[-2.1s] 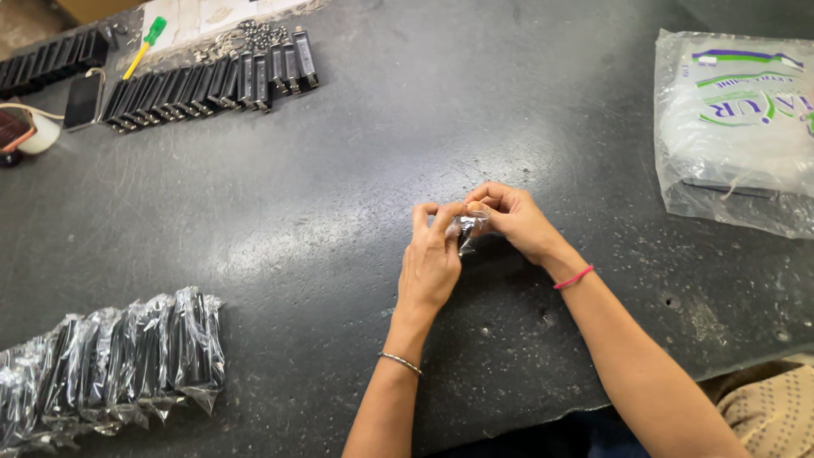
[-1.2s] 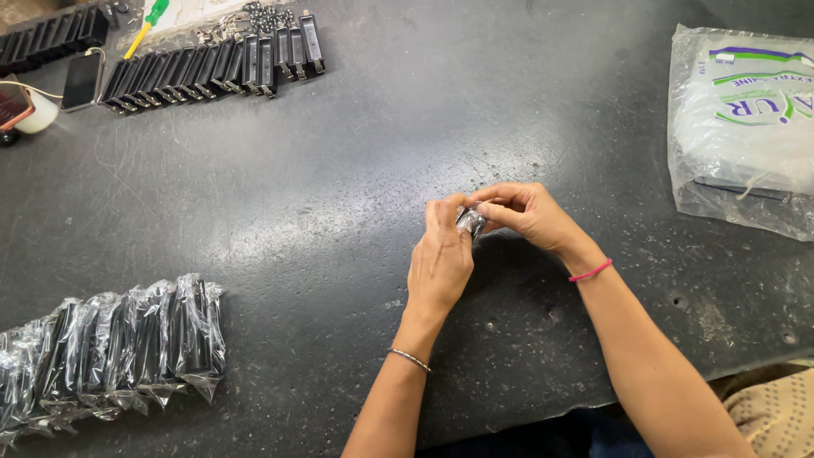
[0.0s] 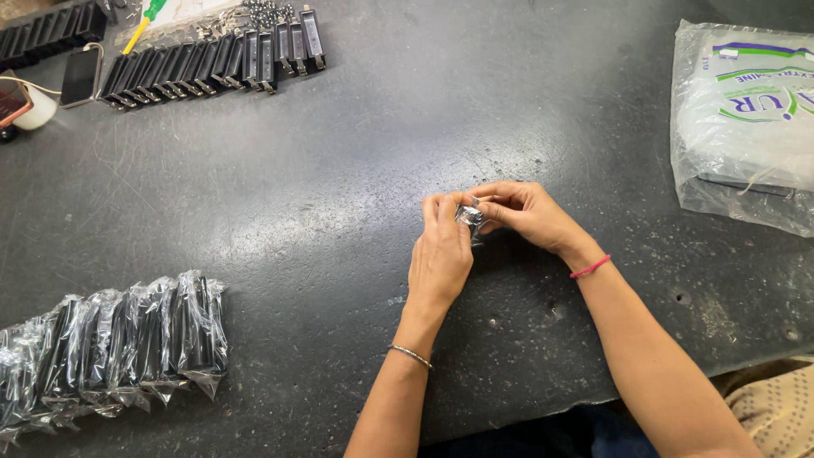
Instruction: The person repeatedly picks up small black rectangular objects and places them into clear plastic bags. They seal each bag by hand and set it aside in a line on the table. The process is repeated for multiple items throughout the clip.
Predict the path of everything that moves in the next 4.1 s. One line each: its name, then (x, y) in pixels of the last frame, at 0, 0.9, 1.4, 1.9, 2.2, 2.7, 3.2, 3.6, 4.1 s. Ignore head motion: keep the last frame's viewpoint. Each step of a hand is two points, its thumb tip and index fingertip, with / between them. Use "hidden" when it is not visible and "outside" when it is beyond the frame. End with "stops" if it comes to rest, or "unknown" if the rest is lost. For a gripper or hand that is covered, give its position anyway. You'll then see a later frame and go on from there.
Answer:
black rectangular part wrapped in clear plastic: (468, 221) (469, 225) (473, 218) (497, 190) (476, 206) (130, 270) (97, 305) (105, 315) hidden
left hand: (465, 219)/(465, 200) (464, 225)/(463, 199) (470, 218)/(462, 204) (500, 205)/(489, 174) (486, 223)/(473, 179) (150, 263)/(137, 228) (135, 274)/(99, 245) (372, 184)/(341, 153) (474, 198)/(468, 184)
right hand: (481, 207)/(466, 198) (480, 207)/(466, 207) (480, 214)/(473, 205) (501, 178)/(501, 171) (489, 181)/(480, 171) (487, 161)/(477, 163) (486, 163)/(476, 163) (479, 173)/(469, 174) (474, 205)/(464, 199)

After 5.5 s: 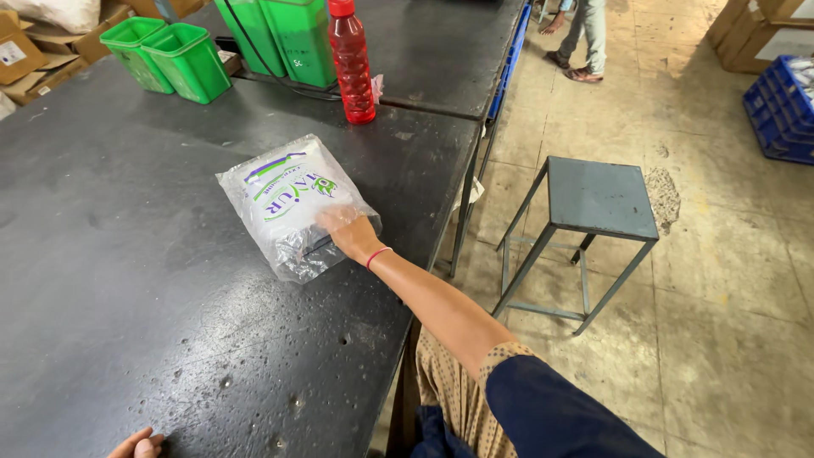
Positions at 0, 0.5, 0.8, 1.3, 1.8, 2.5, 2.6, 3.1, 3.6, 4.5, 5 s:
small clear plastic bag: hidden hidden hidden hidden hidden hidden hidden (308, 246) (319, 274) (313, 358) outside
left hand: (154, 403)/(160, 400) (140, 422)/(144, 418) (182, 405)/(171, 400) (340, 267)/(323, 245) (332, 275)/(305, 247) (337, 271)/(310, 248) (337, 270)/(310, 249) (337, 268)/(317, 250) (339, 269)/(328, 255) (240, 374)/(271, 360) outside
right hand: (318, 222)/(310, 215) (324, 217)/(325, 217) (320, 220)/(315, 218) (319, 224)/(317, 214) (315, 236)/(313, 238) (321, 237)/(320, 235) (323, 238)/(320, 235) (316, 247)/(316, 237) (329, 204)/(317, 212) (276, 346)/(273, 343) (223, 437)/(226, 420)

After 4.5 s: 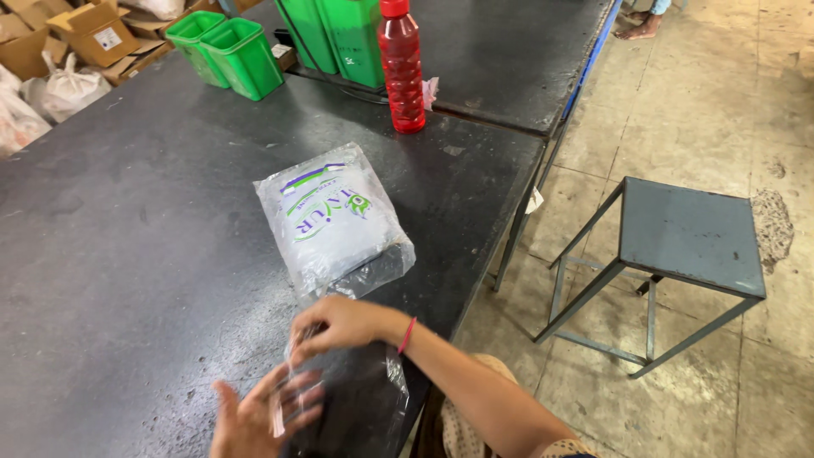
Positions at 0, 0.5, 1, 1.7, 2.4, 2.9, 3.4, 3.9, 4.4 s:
small clear plastic bag: (333, 379) outside (151, 450) (152, 441) (201, 396) (215, 411) (280, 440) (277, 434) (256, 439)
left hand: (267, 375)/(299, 362) outside outside/(111, 453) outside (117, 452)/(130, 441) (117, 441)/(151, 443) (206, 410)/(212, 409) (185, 406)/(207, 413) (163, 413)/(175, 412)
right hand: (298, 362)/(296, 357) (240, 444)/(247, 424) (177, 394)/(178, 389) (184, 367)/(184, 369) (228, 340)/(225, 333) (225, 307)/(225, 309) (216, 399)/(210, 391) (206, 382)/(217, 382) (222, 377)/(222, 385)

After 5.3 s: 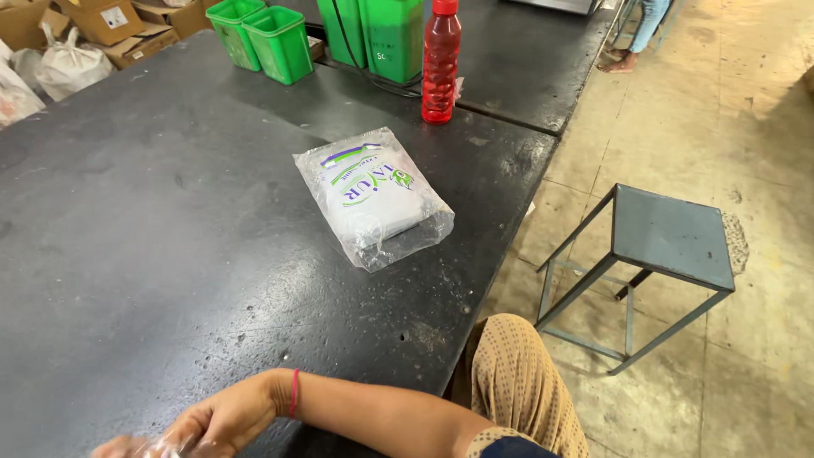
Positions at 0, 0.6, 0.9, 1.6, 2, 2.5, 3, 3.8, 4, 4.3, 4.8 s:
small clear plastic bag: (163, 447) (202, 332) (249, 304) (201, 398) (172, 417) (142, 446) (105, 440) (132, 409) (129, 408) (118, 417) (118, 424)
left hand: (179, 394)/(198, 395) (251, 379)/(264, 402) (291, 368)/(298, 382) (130, 425)/(132, 431) outside (177, 388)/(139, 390) (130, 416)/(118, 414) (129, 386)/(123, 384) (132, 384)/(128, 383) (125, 384)/(120, 380) outside
right hand: outside (169, 361)/(177, 332) (194, 342)/(199, 289) (250, 437)/(192, 392) (248, 437)/(188, 376) (231, 449)/(186, 392) outside/(116, 405) (166, 456)/(132, 361) (167, 453)/(133, 358) (161, 449)/(130, 361) (155, 457)/(129, 370)

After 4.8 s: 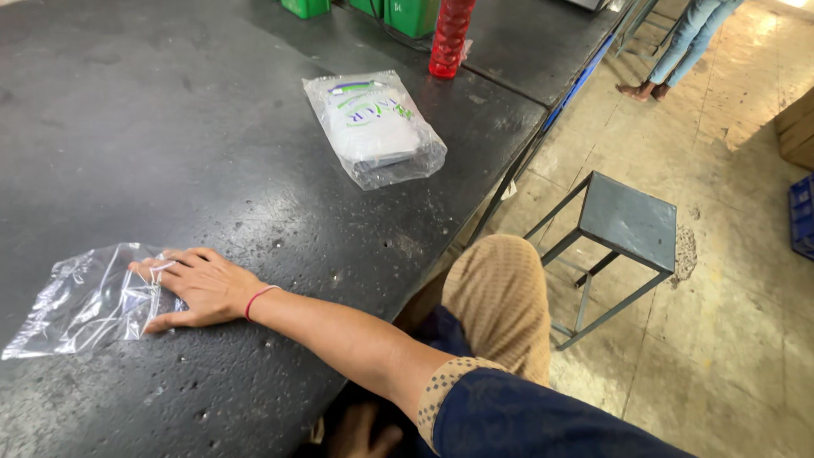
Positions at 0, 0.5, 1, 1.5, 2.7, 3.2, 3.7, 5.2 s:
small clear plastic bag: (99, 300) (93, 302) (128, 289) (169, 272) hidden (131, 241) (134, 269) (110, 289)
left hand: (388, 428)/(368, 391) (404, 371)/(388, 346) (406, 344)/(396, 323) (412, 274)/(395, 252) (248, 334)/(223, 329) (237, 404)/(198, 406) outside/(373, 435) (145, 313)/(143, 301)
right hand: (132, 336)/(114, 254) (147, 331)/(151, 270) (182, 300)/(170, 243) (194, 283)/(205, 241) unknown

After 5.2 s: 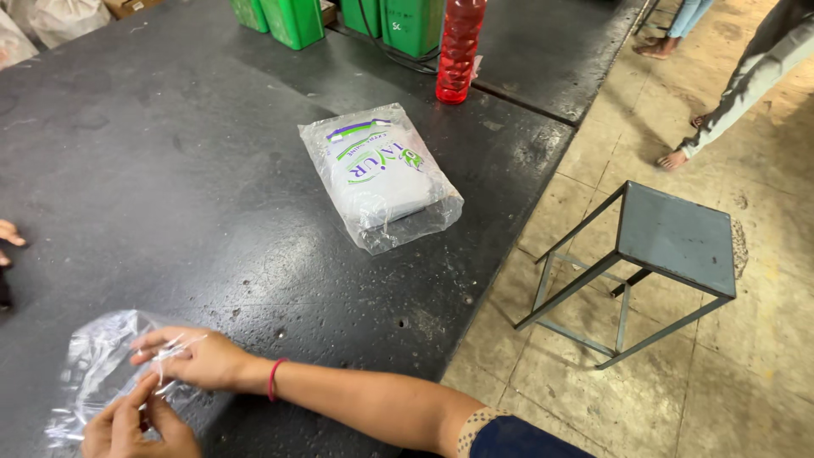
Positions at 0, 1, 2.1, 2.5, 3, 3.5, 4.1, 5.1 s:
small clear plastic bag: (121, 369) (154, 373) (155, 358) (159, 366) (162, 356) (211, 320) (235, 308) (255, 293)
black rectangular part with metal ends: (4, 290) (4, 290) (4, 290) (4, 290) (85, 286) (312, 287) (293, 315) (222, 333)
left hand: (158, 390)/(155, 378) (118, 394)/(54, 418) (238, 332)/(190, 307) (208, 323)/(193, 308) (213, 310)/(200, 296) (263, 304)/(253, 270) (295, 275)/(284, 259) (309, 266)/(297, 246)
right hand: (150, 367)/(125, 347) (179, 437)/(136, 386) (241, 357)/(194, 323) (113, 261)/(95, 238) (145, 248)/(160, 237) (372, 228)/(369, 235) (355, 264)/(351, 273) (316, 284)/(308, 274)

